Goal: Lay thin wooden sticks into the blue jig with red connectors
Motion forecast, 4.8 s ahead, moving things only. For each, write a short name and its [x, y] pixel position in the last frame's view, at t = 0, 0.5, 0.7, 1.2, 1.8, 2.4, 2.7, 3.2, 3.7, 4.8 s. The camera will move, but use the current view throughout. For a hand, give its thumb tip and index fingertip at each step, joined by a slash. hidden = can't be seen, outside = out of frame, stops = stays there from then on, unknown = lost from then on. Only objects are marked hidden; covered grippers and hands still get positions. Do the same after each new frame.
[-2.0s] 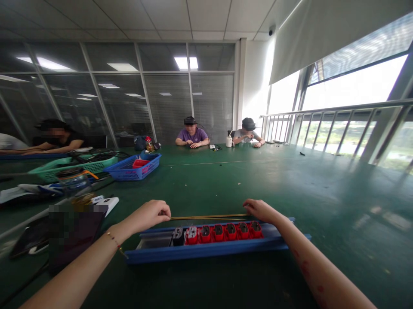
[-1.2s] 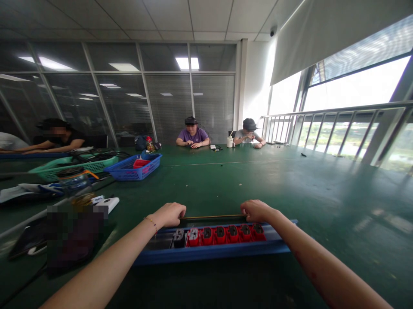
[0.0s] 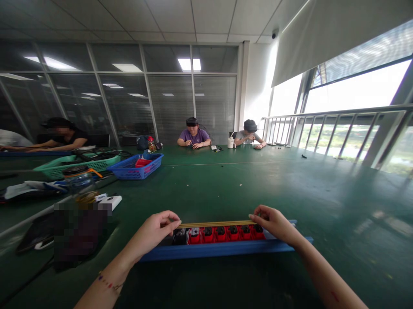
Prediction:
thin wooden stick: [217, 222] [217, 225] [218, 225] [220, 225] [229, 209] [212, 210] stops
thin wooden stick: [217, 224] [217, 226] [218, 226] [221, 227] [224, 226] [226, 225] [221, 227] [221, 227] [213, 204] [209, 212]
left hand: [180, 220]/[180, 222] [182, 223]/[182, 226] [183, 223]/[182, 226] [183, 223]/[184, 225] [182, 223]/[181, 219] [183, 222]/[181, 228] [176, 224]/[175, 231] [174, 228]/[174, 232] [168, 206]/[169, 207] [179, 231]/[178, 234]
right hand: [252, 216]/[255, 220] [250, 220]/[253, 222] [252, 221]/[253, 223] [256, 221]/[266, 231] [276, 198]/[278, 209] [246, 211]/[245, 212] [247, 210]/[240, 211] [247, 211]/[240, 212] [247, 209]/[241, 208] [245, 210]/[239, 211]

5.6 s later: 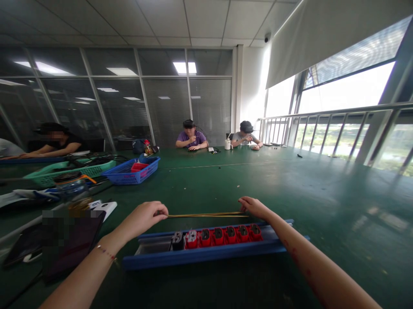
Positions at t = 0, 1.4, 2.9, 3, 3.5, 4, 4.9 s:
thin wooden stick: [205, 214] [210, 206] [210, 229] [210, 230] [213, 230] [225, 219] [208, 209]
thin wooden stick: [205, 215] [210, 207] [211, 231] [212, 231] [217, 231] [220, 231] [217, 230]
thin wooden stick: [206, 216] [209, 208] [207, 233] [207, 233] [210, 235] [205, 235] [205, 235]
left hand: [167, 215]/[167, 218] [176, 215]/[179, 210] [175, 229]/[175, 234] [176, 229]/[176, 234] [176, 230]/[178, 234] [174, 231]/[177, 227] [169, 233]/[169, 238]
right hand: [240, 201]/[237, 205] [249, 205]/[245, 205] [246, 223]/[250, 225] [247, 223]/[249, 226] [251, 221]/[251, 226] [273, 198]/[267, 197] [246, 215]/[240, 215]

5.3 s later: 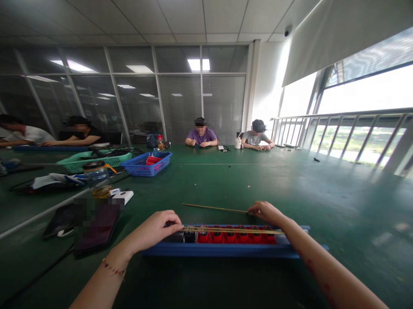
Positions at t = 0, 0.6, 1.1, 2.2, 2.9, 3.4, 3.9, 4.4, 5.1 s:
thin wooden stick: [218, 208] [218, 213] [218, 213] [218, 213] [218, 213] [218, 213] [221, 213] [223, 211] [232, 210]
thin wooden stick: [232, 228] [229, 218] [219, 217] [218, 214] [218, 214] [218, 214] [220, 214] [223, 212] [230, 212]
thin wooden stick: [228, 232] [228, 232] [228, 232] [238, 231] [225, 212] [219, 216] [220, 215] [223, 213] [230, 214]
left hand: [183, 224]/[182, 230] [179, 211]/[180, 212] [183, 213]/[182, 215] [194, 230]/[195, 232] [177, 210]/[179, 213] [184, 216]/[184, 217] [183, 214]/[189, 214] [185, 213]/[189, 214] [195, 210]/[192, 215]
right hand: [253, 213]/[247, 213] [254, 214]/[249, 214] [256, 213]/[249, 211] [254, 214]/[250, 216] [254, 213]/[249, 214] [250, 219]/[248, 216] [255, 217]/[249, 216] [257, 215]/[253, 213] [265, 215]/[260, 212]

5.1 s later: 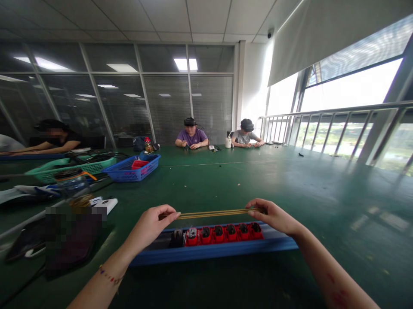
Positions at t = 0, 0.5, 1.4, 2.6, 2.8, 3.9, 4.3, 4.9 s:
thin wooden stick: [214, 211] [214, 225] [215, 226] [219, 223] [222, 215] [206, 217] stops
thin wooden stick: [214, 213] [214, 226] [215, 228] [220, 229] [220, 229] [217, 229] [215, 217] [209, 217]
thin wooden stick: [214, 215] [214, 228] [215, 231] stops
left hand: [181, 214]/[179, 219] [181, 224]/[176, 231] [181, 226]/[179, 233] [179, 223]/[179, 233] [180, 223]/[181, 225] [172, 231]/[170, 237] [166, 217]/[167, 217] [177, 222]/[175, 224]
right hand: [251, 213]/[247, 210] [249, 217]/[254, 218] [249, 220]/[251, 224] [260, 212]/[260, 219] [267, 205]/[267, 212] [245, 214]/[243, 215] [246, 213]/[242, 215] [240, 218]/[239, 213]

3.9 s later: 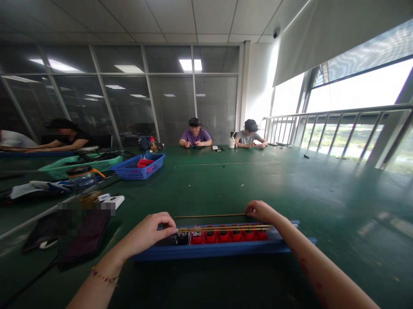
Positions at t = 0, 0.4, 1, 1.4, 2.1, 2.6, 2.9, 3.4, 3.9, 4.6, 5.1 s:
thin wooden stick: [212, 215] [213, 215] [213, 215] [213, 215] [213, 215] [213, 215] [215, 215] [215, 206] [218, 217] [219, 225] [219, 225]
thin wooden stick: [223, 227] [221, 216] [213, 216] [214, 217] [214, 217] [214, 217] [215, 216] [215, 207] [218, 218] [219, 227] [219, 227]
thin wooden stick: [218, 230] [218, 230] [218, 230] [218, 230] [225, 224] [216, 219] [215, 217] [215, 208] [218, 219] [220, 230] [220, 229]
left hand: [178, 228]/[175, 234] [173, 214]/[174, 215] [182, 220]/[180, 222] [193, 213]/[191, 218] [183, 220]/[186, 225] [183, 220]/[184, 222] [188, 217]/[190, 216] [183, 209]/[185, 210] [186, 215]/[185, 223] [186, 223]/[183, 231] [186, 220]/[181, 232]
right hand: [249, 214]/[246, 215] [250, 214]/[246, 215] [244, 218]/[243, 213] [248, 214]/[247, 215] [248, 216]/[248, 216] [243, 218]/[244, 214] [249, 213]/[243, 214] [248, 207]/[244, 210] [255, 216]/[251, 216] [253, 221]/[256, 223] [255, 224]/[256, 225]

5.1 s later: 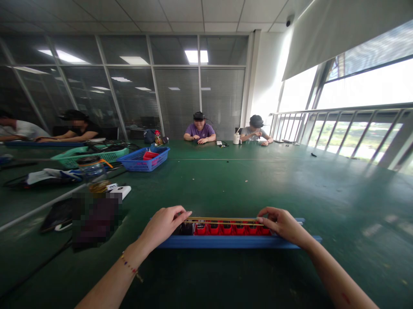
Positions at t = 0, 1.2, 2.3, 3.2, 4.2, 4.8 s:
thin wooden stick: [225, 218] [226, 218] [216, 207] stops
thin wooden stick: [225, 220] [226, 221] [225, 222] [206, 206] [217, 210] [219, 210]
thin wooden stick: [225, 222] [226, 223] [219, 224] [219, 224] [220, 223] [234, 207]
left hand: [191, 211]/[186, 223] [191, 211]/[187, 223] [179, 215]/[179, 223] [157, 189]/[158, 191] [182, 208]/[179, 209] [185, 208]/[183, 209]
right hand: [260, 219]/[260, 221] [262, 217]/[272, 226] [252, 209]/[249, 207] [253, 209]/[249, 209] [274, 229]/[272, 225] [284, 190]/[280, 197]

